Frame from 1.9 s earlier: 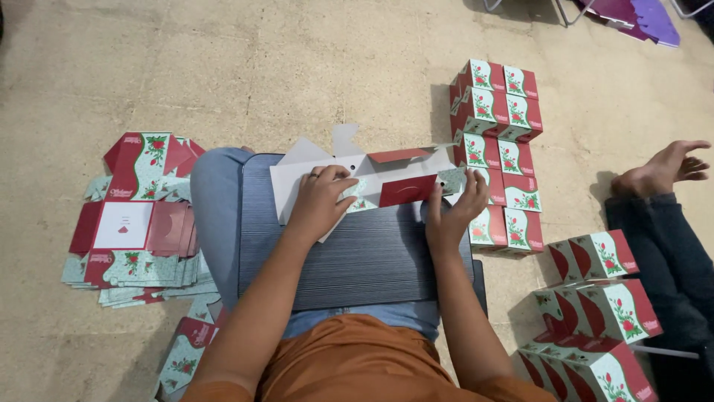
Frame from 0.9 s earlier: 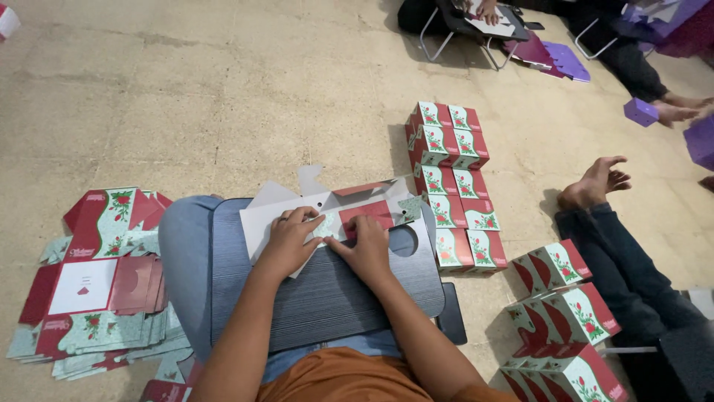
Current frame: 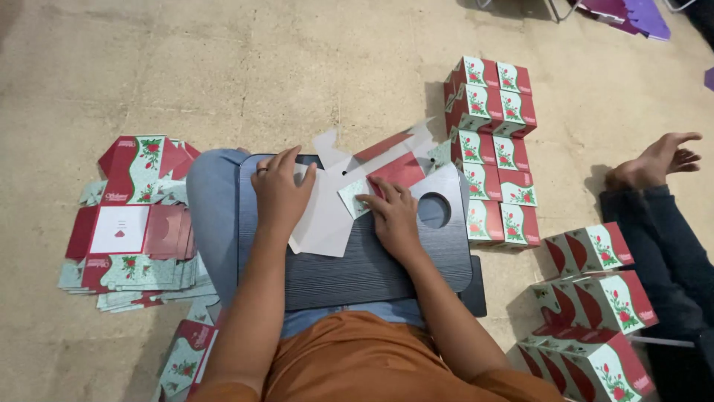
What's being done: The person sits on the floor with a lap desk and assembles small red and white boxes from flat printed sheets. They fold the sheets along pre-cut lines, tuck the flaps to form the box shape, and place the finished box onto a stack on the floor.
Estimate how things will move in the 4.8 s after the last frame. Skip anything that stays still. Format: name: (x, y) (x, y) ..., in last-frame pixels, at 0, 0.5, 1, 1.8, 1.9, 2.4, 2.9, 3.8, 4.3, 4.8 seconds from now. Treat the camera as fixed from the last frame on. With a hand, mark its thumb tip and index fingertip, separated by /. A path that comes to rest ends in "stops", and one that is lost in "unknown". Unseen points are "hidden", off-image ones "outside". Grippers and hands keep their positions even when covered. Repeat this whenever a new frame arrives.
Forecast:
left hand: (313, 169)/(301, 150) (274, 156)/(299, 154) (291, 159)/(296, 155) (330, 192)/(335, 174) (335, 196)/(343, 180) (346, 205)/(350, 188) (367, 220)/(367, 209) (370, 206)/(378, 196) (369, 205)/(381, 192) (373, 208)/(367, 177)
right hand: (373, 207)/(358, 198) (381, 205)/(364, 206) (380, 199)/(366, 202) (383, 200)/(369, 203) (384, 201)/(369, 202) (384, 187)/(379, 176) (371, 169)/(355, 143) (395, 218)/(392, 199) (403, 219)/(384, 207) (410, 219)/(394, 194)

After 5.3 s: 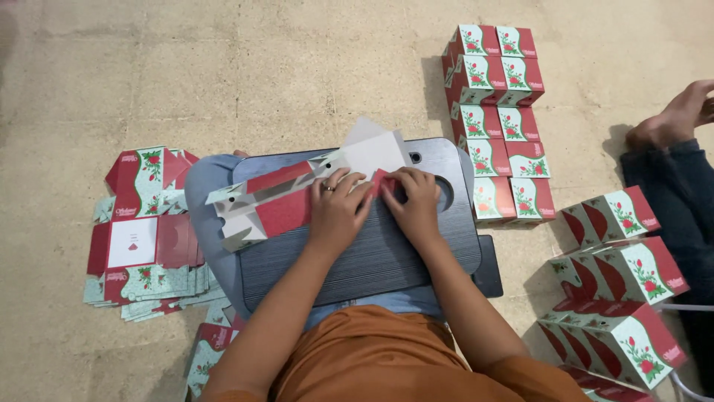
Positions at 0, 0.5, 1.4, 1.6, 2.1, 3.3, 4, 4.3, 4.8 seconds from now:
left hand: (370, 197)/(372, 186) (367, 194)/(371, 187) (369, 201)/(377, 187) (367, 215)/(375, 208) (376, 224)/(369, 220) (380, 222)/(377, 206) (378, 223)/(375, 206) (385, 223)/(385, 211) (344, 188)/(358, 185)
right hand: (381, 190)/(386, 179) (377, 194)/(406, 151) (414, 176)/(419, 158) (413, 174)/(412, 163) (401, 174)/(396, 167) (407, 208)/(404, 197) (393, 174)/(401, 159) (386, 169)/(397, 145) (388, 176)/(396, 173)

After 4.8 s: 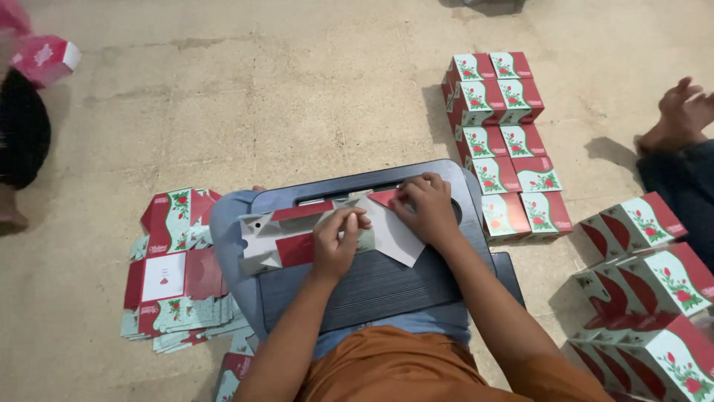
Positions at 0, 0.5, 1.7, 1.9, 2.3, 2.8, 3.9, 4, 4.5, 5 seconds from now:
red and white floral cardboard box: (329, 227) (329, 235) (339, 245) (340, 246) (339, 246) (343, 245) (373, 226) (383, 239) (383, 176) (384, 162)
left hand: (351, 215)/(364, 212) (381, 230)/(393, 226) (396, 250)/(397, 218) (403, 251)/(396, 218) (405, 251)/(394, 217) (406, 248)/(394, 214) (412, 242)/(424, 231) (379, 237)/(388, 225) (294, 168)/(306, 164) (325, 175)/(312, 153)
right hand: (394, 202)/(401, 199) (382, 218)/(365, 205) (401, 224)/(394, 211) (403, 223)/(403, 211) (403, 224)/(397, 214) (421, 227)/(418, 202) (441, 192)/(446, 172) (448, 193)/(452, 172) (456, 149)/(462, 138) (472, 148)/(434, 144)

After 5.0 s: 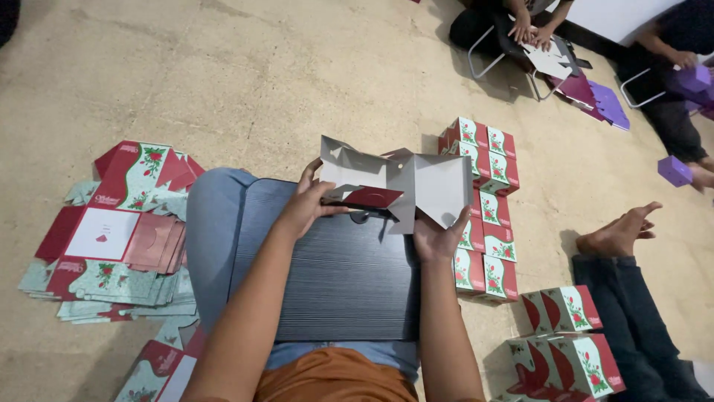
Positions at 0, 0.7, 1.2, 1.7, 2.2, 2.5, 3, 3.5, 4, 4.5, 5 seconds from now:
red and white floral cardboard box: (393, 190) (388, 193) (394, 196) (387, 199) (394, 197) (395, 196) (398, 193) (402, 197) (414, 197) stops
left hand: (334, 184)/(325, 159) (324, 190)/(318, 168) (320, 180)/(304, 154) (355, 212)/(354, 199) (367, 214)/(377, 205) (366, 219)/(383, 204) (373, 220)/(383, 198) (371, 215)/(383, 196) (360, 208)/(361, 205) (350, 208)/(337, 186) (358, 210)/(377, 196)
right hand: (474, 204)/(439, 188) (393, 231)/(406, 194) (390, 216)/(400, 209) (400, 212)/(404, 213) (392, 216)/(407, 199) (401, 214)/(408, 208) (391, 219)/(402, 200) (387, 218)/(385, 215) (403, 212)/(401, 212) (404, 211)/(403, 213) (398, 214)/(398, 212)

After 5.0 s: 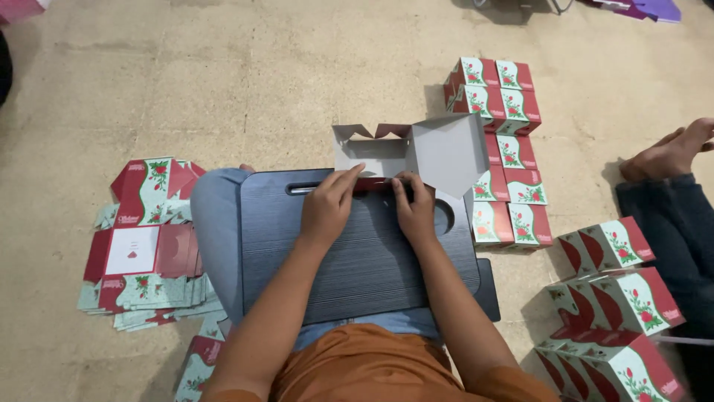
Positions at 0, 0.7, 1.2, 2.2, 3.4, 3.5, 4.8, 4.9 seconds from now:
red and white floral cardboard box: (405, 156) (405, 157) (403, 158) (399, 159) (384, 171) (384, 171) (329, 162) (320, 162)
left hand: (350, 184)/(366, 166) (340, 178)/(344, 174) (350, 179)/(359, 169) (349, 180)/(359, 173) (331, 175)/(328, 149) (343, 185)/(333, 149) (300, 189)/(289, 179) (300, 188)/(287, 167)
right hand: (395, 179)/(395, 177) (399, 178)/(398, 177) (390, 184)/(387, 180) (380, 193)/(388, 186) (386, 201)/(391, 174) (389, 202)/(390, 171) (406, 225)/(399, 201) (376, 235)/(382, 209)

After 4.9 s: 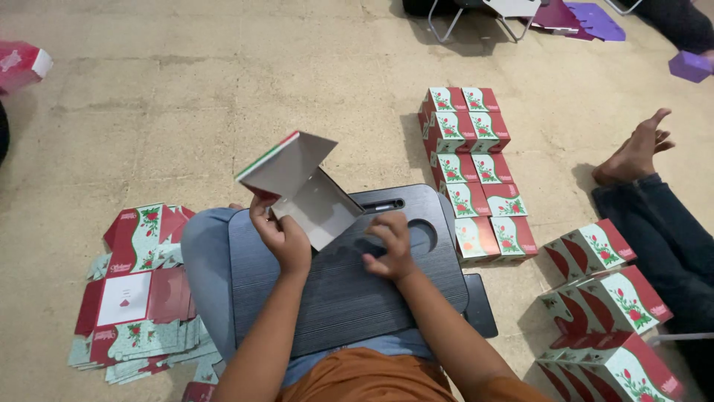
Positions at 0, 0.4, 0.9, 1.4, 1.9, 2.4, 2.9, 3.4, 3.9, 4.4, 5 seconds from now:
red and white floral cardboard box: (303, 193) (338, 180) (343, 183) (344, 181) (347, 185) (341, 184) (347, 182) (334, 179) (333, 179) (336, 179) (331, 180)
left hand: (286, 219)/(272, 201) (325, 216)/(334, 198) (336, 213)/(333, 207) (328, 203)/(322, 205) (340, 215)/(326, 211) (337, 213)/(317, 210) (340, 219)/(326, 205) (349, 238)/(337, 198) (332, 217)/(339, 202) (336, 214)/(347, 207) (330, 208)/(336, 202)
right hand: (362, 258)/(365, 232) (355, 220)/(352, 215) (358, 216)/(361, 212) (373, 207)/(368, 204) (349, 223)/(358, 212) (357, 223)/(369, 222) (354, 217)/(360, 213) (366, 213)/(365, 197) (367, 215)/(359, 206) (359, 218)/(352, 210) (358, 219)/(352, 208)

